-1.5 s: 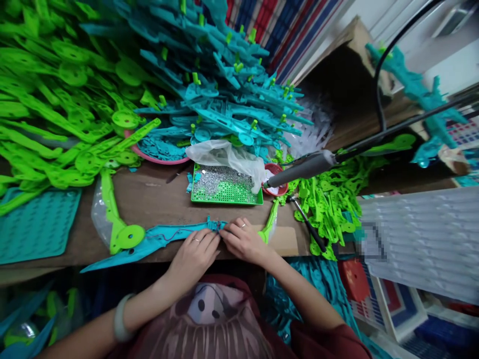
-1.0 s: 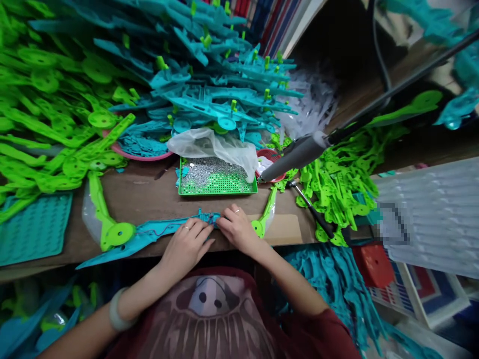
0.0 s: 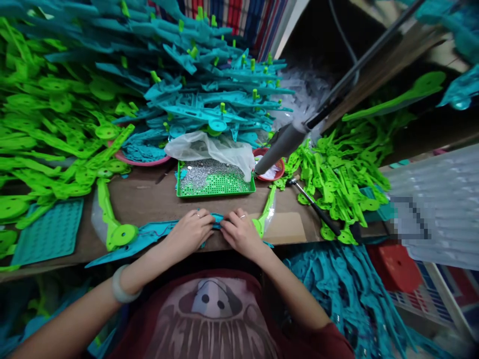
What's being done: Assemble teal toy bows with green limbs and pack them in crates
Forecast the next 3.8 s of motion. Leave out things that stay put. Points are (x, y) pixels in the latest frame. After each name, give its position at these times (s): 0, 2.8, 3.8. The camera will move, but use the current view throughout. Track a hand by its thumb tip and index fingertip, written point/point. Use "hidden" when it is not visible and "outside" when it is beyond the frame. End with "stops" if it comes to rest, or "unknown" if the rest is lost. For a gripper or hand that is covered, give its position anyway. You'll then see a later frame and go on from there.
teal toy bow with green limbs: (187, 225) (193, 251) (176, 238)
left hand: (214, 230)/(212, 231) outside (198, 292)/(203, 280)
right hand: (222, 228)/(222, 226) (240, 170)/(227, 171) (183, 235)/(165, 221)

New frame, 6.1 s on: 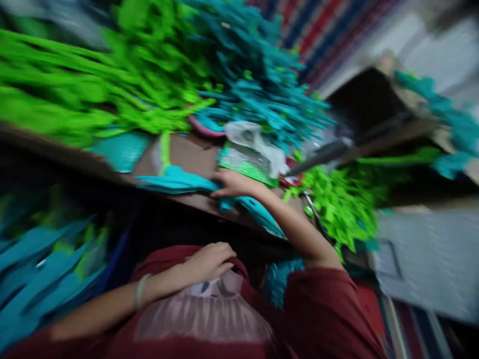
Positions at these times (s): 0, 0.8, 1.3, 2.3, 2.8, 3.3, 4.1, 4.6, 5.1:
teal toy bow with green limbs: (221, 195) (231, 195) (234, 201) (236, 200) (231, 202) (234, 201) (237, 197) stops
teal bow cover shell: (217, 188) (231, 192) (235, 198) hidden hidden hidden hidden hidden hidden
grey electric screwdriver: (318, 158) (318, 158) (318, 158) (287, 148) (294, 157) (289, 156) (286, 146) (300, 185) (318, 164)
left hand: (234, 266)/(239, 260) (248, 229)/(253, 226) (235, 215)/(246, 204) (239, 209)/(249, 207) (238, 214)/(249, 209) (239, 209)/(247, 209) (241, 207)/(248, 201) stops
right hand: (214, 197)/(214, 187) (222, 193)/(222, 182) (323, 175)/(327, 171) (264, 149)/(269, 146) (265, 172)/(273, 159) (259, 165)/(256, 158) (263, 148)/(267, 145) (267, 197)/(275, 181) (283, 163)/(286, 156)

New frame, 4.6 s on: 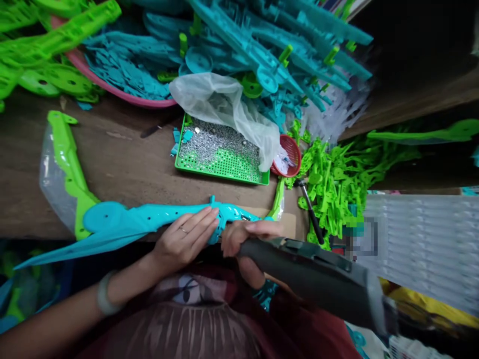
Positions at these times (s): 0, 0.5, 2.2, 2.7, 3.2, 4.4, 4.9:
teal toy bow with green limbs: (201, 214) (203, 214) (213, 220) (213, 220) (209, 214) (204, 220) (207, 221)
grey electric screwdriver: (314, 276) (340, 187) (332, 137) (297, 136) hidden (281, 131) (301, 157)
left hand: (208, 235)/(219, 222) (209, 238)/(219, 223) (198, 157)/(198, 156) (214, 135)/(206, 138) (247, 220)/(254, 216) (242, 236)/(252, 222) (242, 247)/(248, 229)
right hand: (241, 267)/(258, 236) (273, 174)/(278, 155) (288, 157)/(292, 137) (269, 143)/(269, 133) unknown

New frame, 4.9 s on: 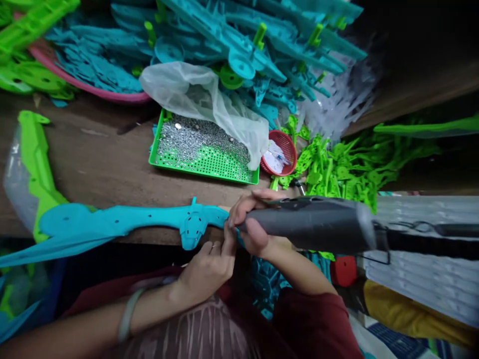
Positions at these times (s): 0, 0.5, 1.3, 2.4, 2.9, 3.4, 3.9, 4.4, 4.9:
teal toy bow with green limbs: (191, 222) (192, 225) (192, 227) (181, 218) (190, 221) (185, 225) (182, 227) (180, 223) (179, 221)
grey electric screwdriver: (286, 150) (316, 199) (281, 140) (428, 306) (344, 203) (311, 162) (292, 140) (370, 250) (328, 256)
left hand: (224, 251)/(233, 232) (230, 247)/(240, 232) (247, 249)/(257, 237) (232, 239)/(233, 229) (229, 246)/(236, 234) (230, 242)/(236, 235) (245, 259)/(243, 254) stops

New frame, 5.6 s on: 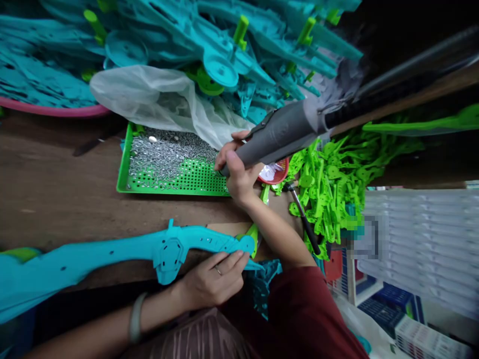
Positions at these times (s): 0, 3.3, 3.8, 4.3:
teal toy bow with green limbs: (168, 251) (111, 288) (124, 296) (103, 307)
left hand: (241, 281)/(238, 276) (24, 358)/(20, 337) (36, 351)/outside outside
right hand: (228, 150)/(233, 136) outside unknown

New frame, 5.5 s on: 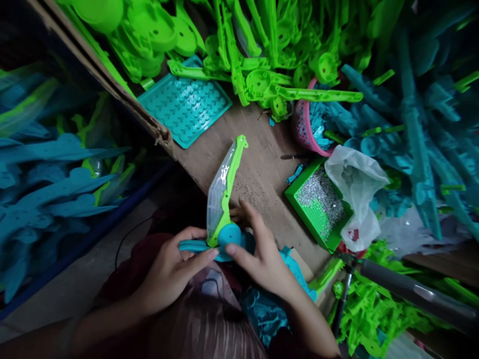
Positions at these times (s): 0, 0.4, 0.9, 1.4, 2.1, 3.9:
teal toy bow with green limbs: (277, 261) (250, 248) (260, 249) (260, 246) (258, 257) (349, 299)
grey electric screwdriver: (415, 294) (415, 294) (415, 294) (415, 294) (415, 294) outside
left hand: (219, 248)/(212, 240) (218, 256)/(213, 251) (218, 262)/(225, 256) (221, 252)/(216, 243) (224, 239)/(229, 234) unknown
right hand: (219, 249)/(235, 198) (245, 199)/(250, 190) (265, 194)/(265, 191) (263, 192)/(270, 188) (227, 222)/(222, 192) (453, 268)/(461, 249)

